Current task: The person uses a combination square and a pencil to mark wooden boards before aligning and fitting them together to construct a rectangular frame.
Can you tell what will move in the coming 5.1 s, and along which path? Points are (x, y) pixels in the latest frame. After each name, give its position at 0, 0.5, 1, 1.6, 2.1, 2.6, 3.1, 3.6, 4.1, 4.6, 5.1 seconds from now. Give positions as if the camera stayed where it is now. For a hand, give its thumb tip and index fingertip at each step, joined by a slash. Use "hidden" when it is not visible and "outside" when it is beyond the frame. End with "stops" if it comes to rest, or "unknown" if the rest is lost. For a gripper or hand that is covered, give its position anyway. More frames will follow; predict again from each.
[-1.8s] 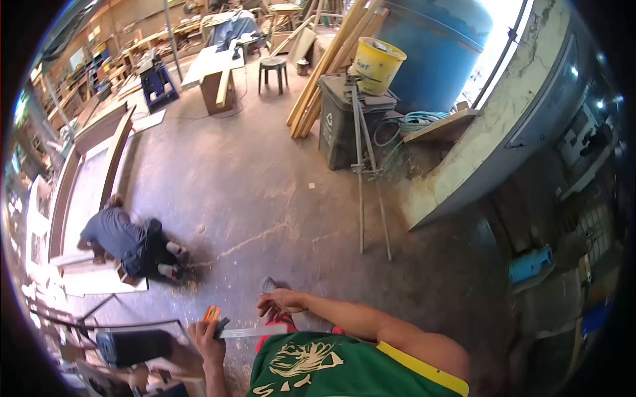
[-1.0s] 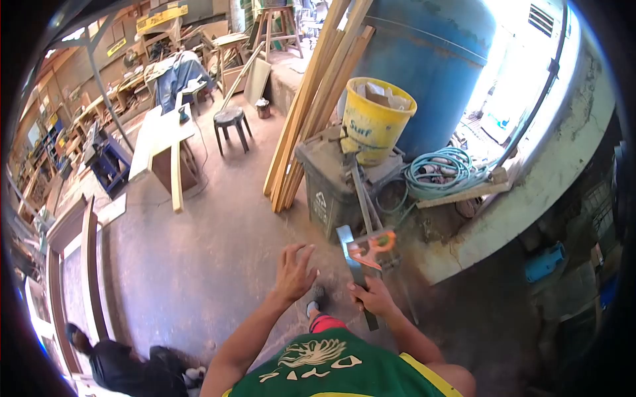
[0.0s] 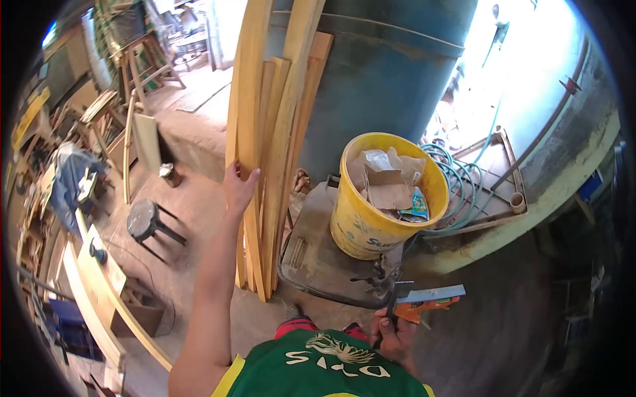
orange combination square: (412, 307) (388, 280) (381, 269) (376, 280) (363, 294) (350, 291) (302, 280) (264, 310) (281, 392) outside outside
short wooden board: (258, 179) (258, 179) (258, 179) (253, 156) (256, 163) (233, 180) (210, 208) (224, 289) (249, 364) outside outside
long wide wooden plank: (282, 139) (295, 142) (305, 130) (294, 150) stops
left hand: (259, 170)/(240, 161) (288, 189)/(273, 176) (295, 184)/(278, 171) (262, 167)/(245, 158) (262, 175)/(245, 162) (243, 209)/(238, 198) (224, 242)/(219, 229) (246, 344)/(241, 332) outside/(254, 382) outside outside
right hand: (383, 320)/(379, 313) (359, 290)/(356, 290) (354, 277)/(352, 277) (349, 286)/(349, 287) (336, 302)/(335, 302) (323, 306)/(321, 306) (285, 292)/(280, 287) (279, 333)/(268, 324) outside/(291, 392) outside outside

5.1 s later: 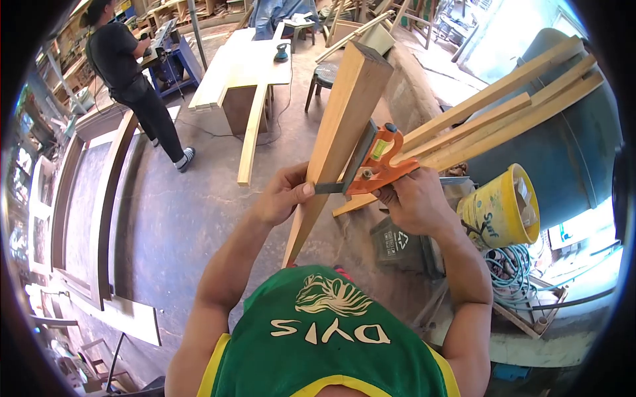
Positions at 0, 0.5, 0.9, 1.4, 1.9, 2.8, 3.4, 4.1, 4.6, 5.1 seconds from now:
orange combination square: (373, 169) (355, 169) (361, 168) (350, 162) (338, 162) (350, 156) (345, 166) (344, 171) (330, 169) (314, 173)
short wooden board: (326, 164) (304, 159) (313, 166) (312, 159) (297, 151) (297, 160) (300, 169) (297, 174) (285, 171) (281, 174)
left hand: (312, 190)/(330, 167) (290, 186)/(308, 165) (299, 199)/(304, 159) (306, 199)/(293, 170) (288, 188)/(282, 167) (284, 188)/(281, 146) (292, 201)/(286, 160) (288, 211)/(276, 168) (282, 206)/(267, 165) (276, 216)/(263, 173)
right hand: (378, 190)/(376, 179) (358, 193)/(361, 176) (361, 189)/(367, 162) (350, 179)/(369, 129) (336, 179)/(330, 165) (345, 181)/(339, 162) (342, 195)/(333, 175) (339, 189)/(325, 176) (330, 184)/(318, 179) (316, 198)/(299, 184)

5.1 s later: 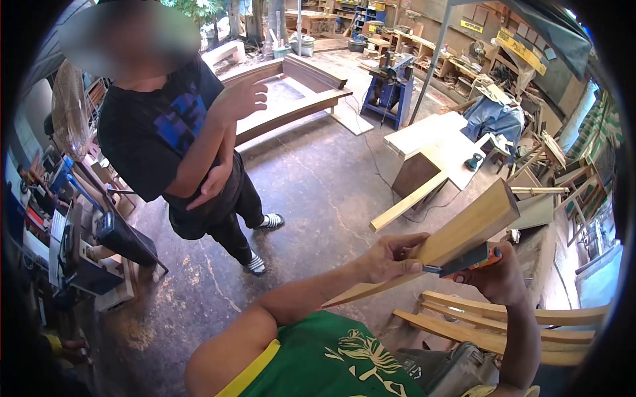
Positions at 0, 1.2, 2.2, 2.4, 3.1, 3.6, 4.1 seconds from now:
orange combination square: (467, 264) (467, 255) (449, 259) (446, 253) (460, 258) (463, 257) (465, 267)
short wooden board: (442, 248) (440, 244) (435, 225) (433, 221) (440, 240) (442, 235) (443, 247)
left hand: (419, 267)/(430, 238) (424, 258)/(437, 233) (417, 238)/(423, 219) (416, 233)/(421, 214) (420, 241)/(434, 225) (421, 241)/(426, 230) (424, 260)/(442, 234)
right hand: (454, 278)/(455, 262) (455, 267)/(458, 251) (444, 284)/(446, 263) (446, 284)/(441, 276) (469, 284)/(462, 276) (469, 284)/(464, 276) (469, 295)/(465, 284)

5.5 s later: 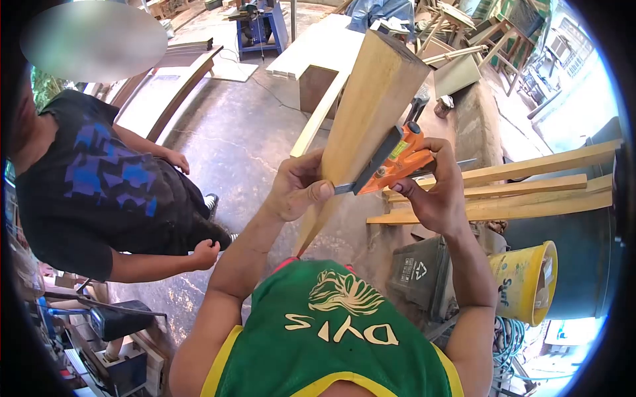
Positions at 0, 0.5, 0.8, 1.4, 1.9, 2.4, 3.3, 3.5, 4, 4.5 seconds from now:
orange combination square: (388, 168) (386, 155) (386, 151) (387, 152) (391, 153) (388, 148) (376, 141) (377, 142) (373, 138) (371, 135)
short wooden board: (344, 157) (343, 146) (343, 145) (342, 148) (347, 152) (341, 151) (334, 140) (335, 139) (333, 134) (331, 128)
left hand: (329, 191)/(342, 150) (328, 173)/(338, 137) (330, 172)/(339, 135) (328, 172)/(339, 137) (332, 177)/(345, 140) (342, 183)/(342, 136) (342, 166)/(328, 130) (341, 164)/(327, 130) (339, 159)/(327, 127) (339, 158)/(328, 126)
right hand: (391, 182)/(414, 146) (390, 171)/(415, 138) (390, 167)/(415, 135) (390, 168)/(416, 136) (396, 168)/(418, 135) (393, 166)/(415, 134) (387, 161)/(412, 130) (388, 160)/(413, 129) stops

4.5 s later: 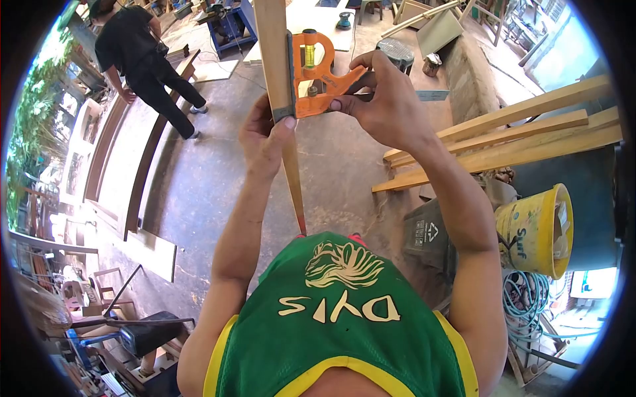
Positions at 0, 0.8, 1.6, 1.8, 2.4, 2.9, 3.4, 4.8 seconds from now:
orange combination square: (316, 86) (320, 82) (413, 162) (430, 193) (441, 171) (484, 189) (483, 198) (485, 187)
short wooden board: (279, 91) (283, 87) (259, 121) (248, 114) (290, 83) (320, 89) (319, 90) (251, 95)
left hand: (291, 118)/(279, 90) (294, 112)/(284, 87) (290, 146)/(277, 123) (281, 134)/(268, 115) (322, 108)/(311, 88) (348, 99)/(335, 86) (341, 95)/(326, 85) (289, 100)/(272, 88)
right hand: (335, 103)/(357, 71) (339, 98)/(360, 67) (418, 168)/(413, 166) (431, 197)/(426, 198) (431, 179)/(437, 176) (480, 188)/(474, 193) (472, 201)/(484, 200) (468, 185)/(486, 191)

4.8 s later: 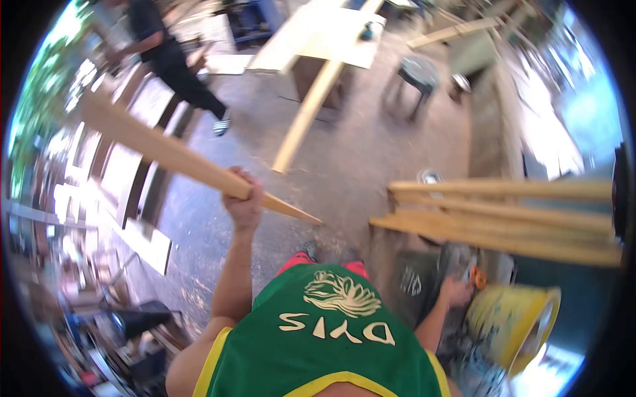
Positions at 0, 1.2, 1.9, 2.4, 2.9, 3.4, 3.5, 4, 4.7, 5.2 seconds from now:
orange combination square: (475, 277) hidden (467, 273) (472, 282) (474, 280) (475, 278) (475, 278) (464, 270) (169, 167) (126, 192)
short wooden board: (214, 177) (175, 155) (177, 139) (182, 121) (192, 112) (185, 125) (183, 124) (173, 73) stops
left hand: (259, 182)/(239, 167) (199, 168)/(190, 163) (190, 137)/(184, 136) (194, 119)/(189, 119) (204, 106)/(198, 107) (198, 120)/(185, 125) (205, 136)/(190, 139) (282, 240)/(269, 234) (171, 174)/(184, 171) (129, 195)/(137, 196)
right hand: (458, 271)/(475, 279) (446, 259)/(464, 261) (459, 276)/(477, 274) (463, 295)/(484, 293) (456, 291)/(477, 287) (455, 292)/(475, 286) (456, 289)/(475, 285) (453, 276)/(465, 275) (183, 196)/(176, 173) (173, 136)/(175, 126)

